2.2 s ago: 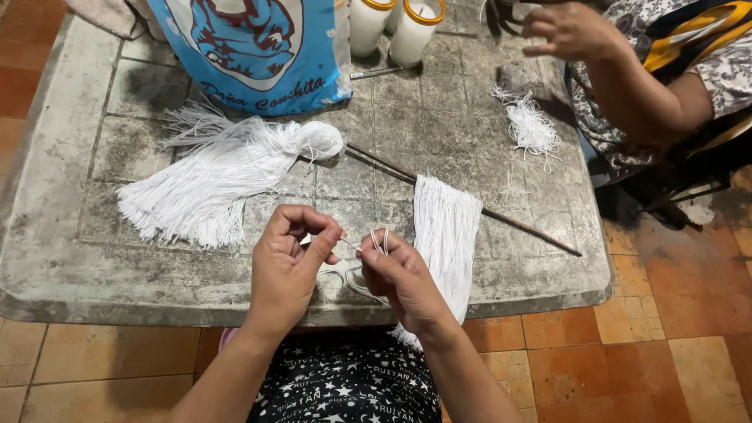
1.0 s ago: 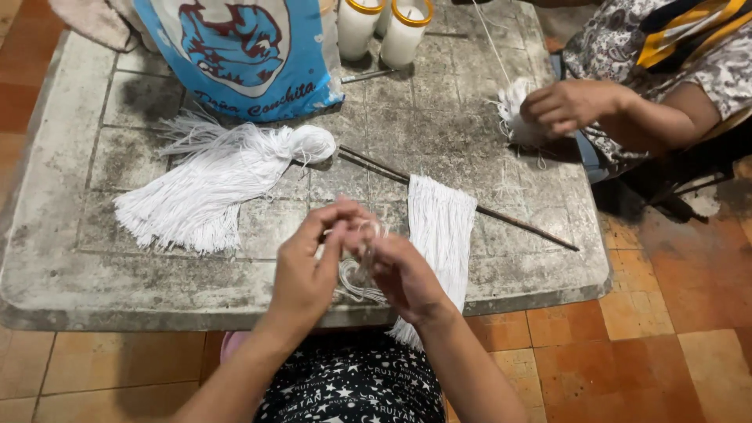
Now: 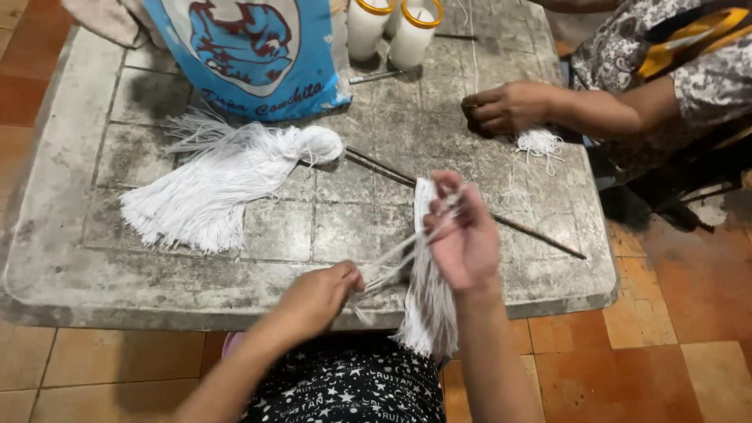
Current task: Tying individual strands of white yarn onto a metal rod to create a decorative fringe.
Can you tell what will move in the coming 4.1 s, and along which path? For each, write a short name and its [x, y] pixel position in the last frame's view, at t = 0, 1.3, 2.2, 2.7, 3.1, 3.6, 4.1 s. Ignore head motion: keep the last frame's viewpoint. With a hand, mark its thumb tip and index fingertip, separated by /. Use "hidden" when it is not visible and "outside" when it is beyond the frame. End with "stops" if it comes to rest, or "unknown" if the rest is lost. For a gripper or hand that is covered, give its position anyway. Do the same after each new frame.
small bunch of white yarn strands: [414, 241] [342, 231] [483, 225] [486, 213] [465, 225] [464, 231] [371, 247]
large knotted bundle of white yarn: [223, 181] [225, 179] [237, 178] [240, 185] stops
left hand: [356, 277]/[355, 289] [307, 179]/[315, 165] [318, 162]/[328, 147] [402, 267]/[421, 265] [310, 252]/[322, 251] [293, 242]/[292, 236] [333, 261]/[329, 254]
right hand: [466, 186]/[445, 176] [322, 179]/[329, 178] [436, 241]/[436, 243] [451, 217]/[451, 189] [450, 208]/[446, 192] [452, 211]/[449, 196] [351, 264]/[359, 250]

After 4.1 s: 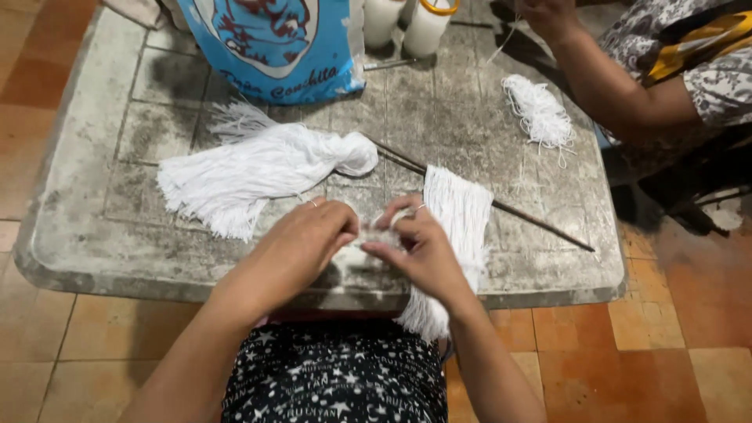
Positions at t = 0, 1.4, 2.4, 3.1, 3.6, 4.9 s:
small bunch of white yarn strands: [385, 233] [408, 235] [373, 213] [380, 215] [516, 180] [363, 180]
left hand: [349, 244]/[345, 238] [315, 238]/[310, 239] [346, 230]/[341, 219] [351, 228]/[342, 225] [285, 226]/[293, 213] [322, 218]/[325, 219]
right hand: [365, 249]/[374, 235] [397, 210]/[399, 207] [351, 214]/[367, 207] [357, 219]/[371, 215] [508, 146]/[527, 160] [337, 197]/[340, 188]

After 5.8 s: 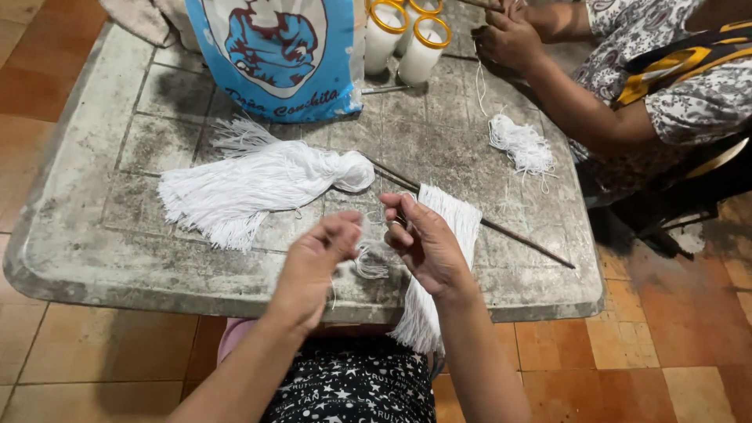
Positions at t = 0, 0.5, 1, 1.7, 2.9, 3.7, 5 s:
small bunch of white yarn strands: [374, 253] [374, 251] [374, 246] [373, 257] [402, 245] [407, 233] [380, 264]
left hand: [350, 225]/[352, 229] [366, 235]/[363, 232] [370, 248]/[370, 250] [367, 253]/[364, 249] [378, 252]/[372, 238] [407, 304]/[398, 307] [368, 231]/[364, 235]
right hand: [405, 197]/[383, 199] [381, 219]/[370, 209] [396, 221]/[387, 213] [372, 243]/[373, 248] [374, 262]/[374, 249] [393, 220]/[395, 217] [389, 237]/[377, 238]

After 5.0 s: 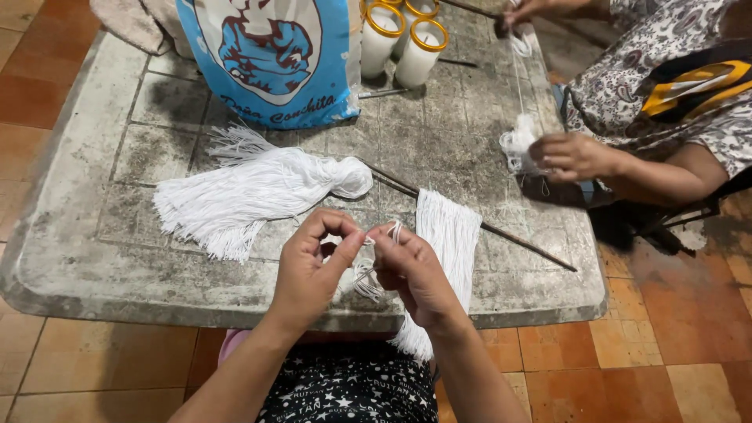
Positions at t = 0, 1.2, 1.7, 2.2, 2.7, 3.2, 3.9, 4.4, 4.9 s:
small bunch of white yarn strands: [371, 264] [377, 264] [396, 264] [371, 289] [378, 267] [380, 266] [375, 259] stops
left hand: [359, 232]/[355, 236] [361, 239]/[356, 244] [370, 263]/[365, 269] [363, 232]/[359, 224] [373, 261]/[364, 258] [390, 272]/[374, 262] [365, 250]/[364, 249] [338, 236]/[341, 230] [323, 182]/[326, 156]
right hand: [381, 238]/[369, 238] [364, 257]/[365, 250] [377, 237]/[381, 236] [393, 234]/[370, 250] [412, 224]/[380, 211] [419, 223]/[410, 234] [415, 224]/[369, 205] unknown

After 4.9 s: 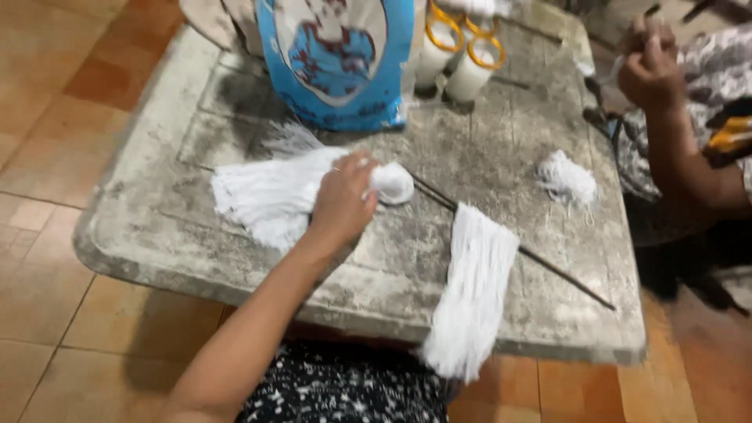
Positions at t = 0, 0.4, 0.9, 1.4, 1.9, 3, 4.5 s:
small bunch of white yarn strands: [417, 273] [415, 272] [423, 259] [461, 295] [442, 272] [483, 273] [410, 261]
left hand: [376, 194]/[382, 169] [371, 211]/[382, 186] [373, 201]/[385, 186] [390, 198]/[405, 180] [430, 253]/[440, 266] [341, 246]/[342, 241] [323, 283]/[315, 283]
right hand: [609, 258]/[572, 259] [392, 219]/[400, 210] [391, 217]/[405, 219] [439, 301]/[446, 291] [496, 220]/[481, 218] [540, 241]/[535, 233] [380, 263]/[385, 255]

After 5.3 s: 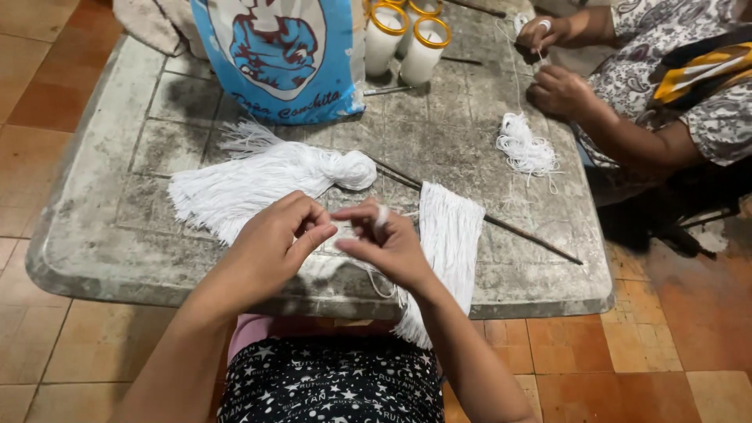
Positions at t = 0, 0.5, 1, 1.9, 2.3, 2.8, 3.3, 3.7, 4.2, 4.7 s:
small bunch of white yarn strands: [376, 244] [394, 246] [415, 233] [390, 253] [387, 253] [406, 239] [420, 237] [385, 228] [389, 237] [421, 225]
left hand: [335, 231]/[323, 235] [372, 231]/[383, 216] [287, 225]/[289, 223] [358, 208]/[358, 213] [361, 223]/[355, 221] [348, 228]/[360, 237] [301, 211]/[298, 211] [325, 216]/[329, 220] [360, 247]/[365, 237] [396, 274]/[388, 276]
right hand: [341, 240]/[340, 213] [373, 206]/[376, 200] [439, 181]/[437, 180] [352, 235]/[358, 232] [350, 238]/[357, 236] [412, 196]/[417, 197] [420, 208]/[429, 197] [345, 221]/[344, 209] [381, 246]/[378, 236] [394, 222]/[399, 219]

